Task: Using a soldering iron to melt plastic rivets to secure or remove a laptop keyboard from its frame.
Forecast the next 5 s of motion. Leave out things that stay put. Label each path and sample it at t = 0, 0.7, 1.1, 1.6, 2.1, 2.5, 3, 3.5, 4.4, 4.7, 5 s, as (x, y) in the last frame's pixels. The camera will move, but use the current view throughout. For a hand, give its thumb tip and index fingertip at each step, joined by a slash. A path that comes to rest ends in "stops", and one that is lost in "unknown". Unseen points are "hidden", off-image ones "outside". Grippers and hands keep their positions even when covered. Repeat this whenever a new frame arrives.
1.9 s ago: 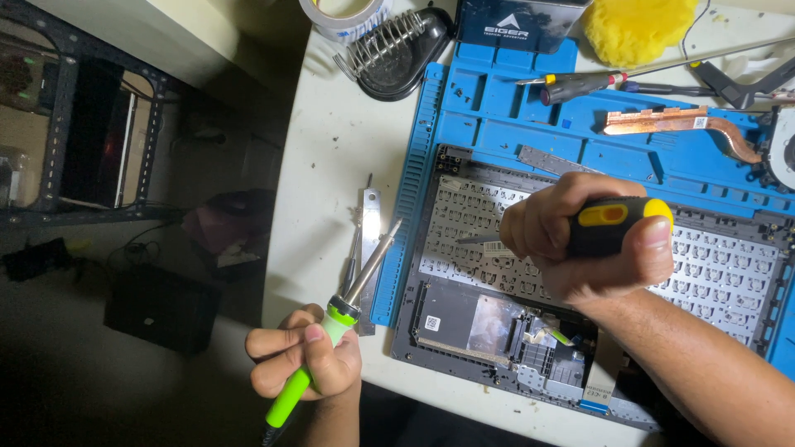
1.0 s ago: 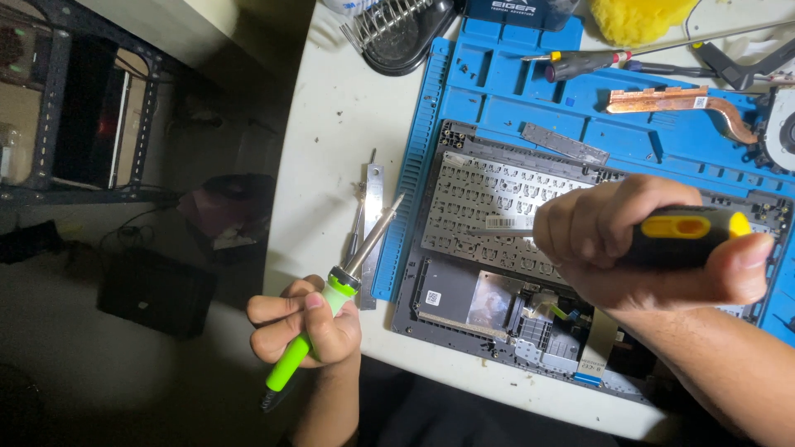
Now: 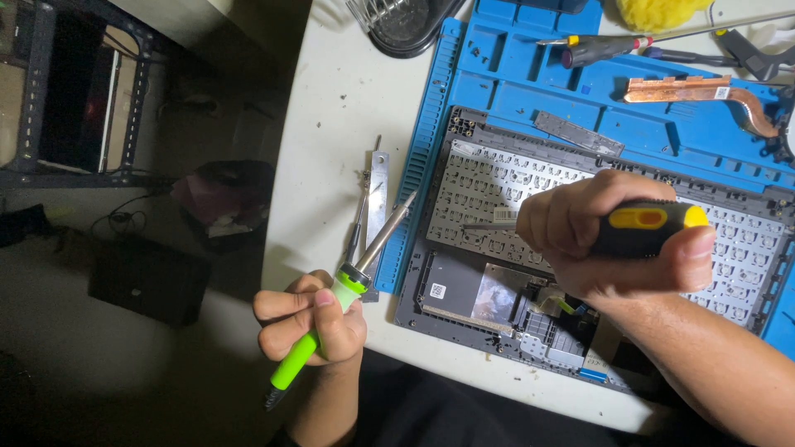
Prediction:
green soldering iron: (347, 289) (372, 295) (380, 298) (385, 295) stops
large black and yellow screwdriver: (611, 228) (594, 214) (589, 235) (596, 231) (594, 228) stops
left hand: (322, 293)/(311, 325) (351, 296)/(338, 318) (364, 298)/(348, 319) (373, 293)/(352, 322) (377, 291)/(354, 319) (364, 294)/(348, 316) (368, 292)/(351, 317) stops
right hand: (712, 235)/(587, 242) (681, 216)/(567, 231) (670, 255)/(560, 247) (680, 244)/(566, 248) (675, 239)/(565, 242) (680, 237)/(566, 244) (676, 236)/(564, 244) (675, 227)/(561, 236) (670, 234)/(560, 243) (669, 236)/(560, 242) (672, 236)/(558, 235)

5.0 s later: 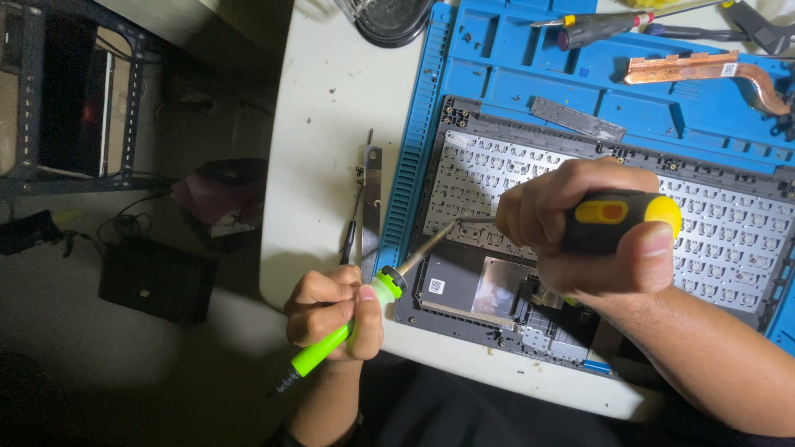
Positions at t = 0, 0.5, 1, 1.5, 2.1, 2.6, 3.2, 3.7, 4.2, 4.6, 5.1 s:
green soldering iron: (381, 291) (377, 292) (358, 293) (338, 295) (335, 297) (333, 292) (329, 293) (333, 299) (337, 296) stops
large black and yellow screwdriver: (584, 221) (586, 222) (588, 223) (590, 226) (590, 224) (589, 230) (655, 245) (607, 265) (599, 264) (604, 276) (585, 267)
left hand: (365, 290)/(348, 317) (359, 292)/(345, 317) (335, 296)/(321, 326) (315, 296)/(302, 331) (305, 302)/(297, 333) (301, 303)/(292, 333) (298, 303)/(289, 333) (302, 303)/(294, 330) (307, 300)/(297, 331) (310, 300)/(299, 330) (315, 299)/(304, 330)
right hand: (668, 233)/(553, 230) (664, 232)/(555, 234) (668, 233)/(558, 238) (672, 237)/(562, 241) (672, 234)/(561, 239) (673, 243)/(563, 245) outside/(623, 257) (720, 283)/(590, 279) (703, 281)/(578, 274) (707, 308)/(580, 285) (673, 290)/(563, 277)

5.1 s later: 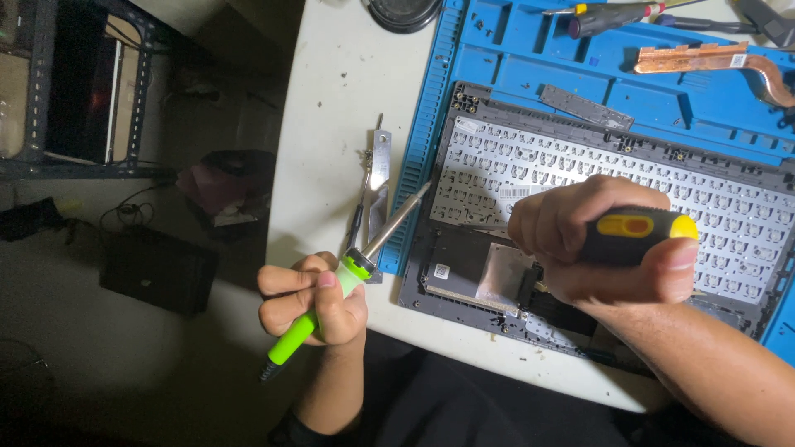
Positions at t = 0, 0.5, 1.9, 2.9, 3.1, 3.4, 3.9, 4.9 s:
green soldering iron: (350, 274) (407, 327) (415, 317) (415, 316) (415, 314) (416, 314) (417, 315) (328, 282)
large black and yellow screwdriver: (599, 235) (605, 238) (610, 233) (612, 233) (611, 232) (614, 232) stops
left hand: (323, 276)/(310, 307) (397, 330)/(384, 358) (401, 318)/(398, 349) (402, 318)/(400, 345) (402, 318)/(396, 348) (401, 316)/(398, 346) (403, 316)/(397, 347) (300, 294)/(287, 318)
right hand: (690, 247)/(574, 250) (702, 250)/(576, 250) (706, 244)/(579, 246) (710, 244)/(581, 247) (708, 244)/(582, 247) (712, 240)/(584, 248) (708, 239)/(584, 248) (721, 244)/(587, 247)

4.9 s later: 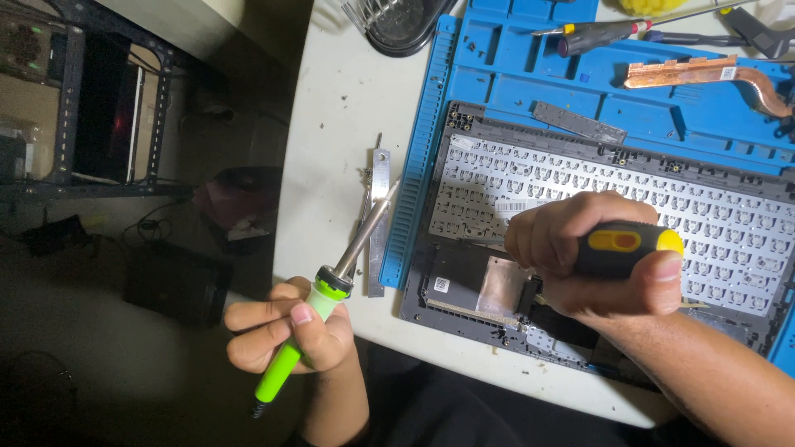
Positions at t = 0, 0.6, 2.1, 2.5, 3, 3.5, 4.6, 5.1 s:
green soldering iron: (325, 297) (334, 282) (331, 286) (334, 283) (337, 282) (415, 297) (420, 292) (420, 291)
large black and yellow screwdriver: (591, 250) (590, 247) (734, 239) (698, 228) (691, 232) (679, 229) (664, 223) (665, 219)
left hand: (299, 308)/(288, 331) (310, 292)/(300, 312) (306, 294)/(297, 316) (308, 291)/(300, 312) (311, 289)/(302, 312) (398, 297)/(385, 317) (404, 289)/(390, 311) (408, 290)/(392, 313)
right hand: (677, 261)/(569, 262) (677, 261)/(567, 261) outside/(719, 245) outside/(681, 240) outside/(663, 247) outside/(642, 245) (782, 229)/(631, 235) (785, 221)/(632, 234)

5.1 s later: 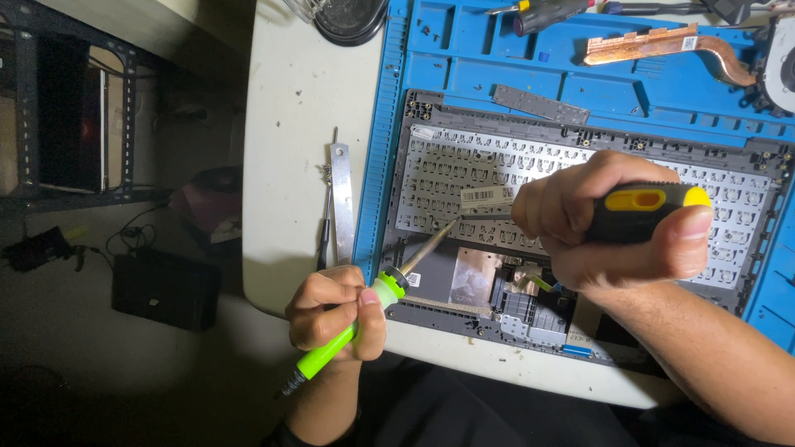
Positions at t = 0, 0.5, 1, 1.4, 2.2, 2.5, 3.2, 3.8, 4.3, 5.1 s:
green soldering iron: (383, 292) (383, 292) (382, 292) (381, 291) (382, 290) (380, 292) (381, 293) (356, 292) (318, 292) (321, 294)
left hand: (370, 292)/(354, 316) (367, 293)/(351, 317) (368, 292)/(352, 316) (365, 290)/(349, 316) (364, 290)/(351, 315) (364, 291)/(350, 315) (364, 294)/(350, 315) (329, 299)/(317, 322) (290, 308)/(282, 326) (295, 311)/(287, 327)
right hand: (709, 216)/(581, 226) (706, 215)/(583, 226) (701, 217)/(584, 228) (707, 218)/(580, 231) (691, 221)/(565, 231) (694, 219)/(569, 231) (696, 213)/(570, 227) (695, 215)/(574, 227) (704, 219)/(578, 233) (702, 225)/(579, 233)

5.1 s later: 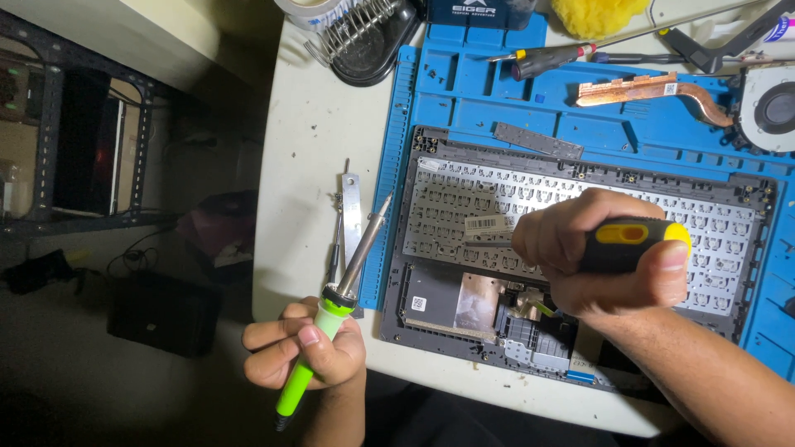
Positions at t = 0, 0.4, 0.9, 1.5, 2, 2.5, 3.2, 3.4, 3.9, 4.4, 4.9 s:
green soldering iron: (332, 314) (335, 314) (332, 315) (334, 313) (346, 311) (386, 288) (394, 284) stops
large black and yellow screwdriver: (596, 243) (594, 251) (606, 265) (603, 196) (585, 200) (573, 200) (573, 195) stops
left hand: (308, 330)/(299, 346) (309, 329)/(300, 349) (309, 331)/(298, 348) (309, 323)/(300, 347) (322, 318)/(311, 342) (367, 287)/(357, 312) (382, 282)/(374, 304) stops
right hand: (681, 249)/(576, 257) (684, 258)/(574, 261) (708, 281)/(587, 274) (710, 182)/(590, 199) (667, 194)/(561, 209) (640, 203)/(542, 212) (646, 193)/(545, 208) (646, 194)/(547, 207) (649, 191)/(547, 207) stops

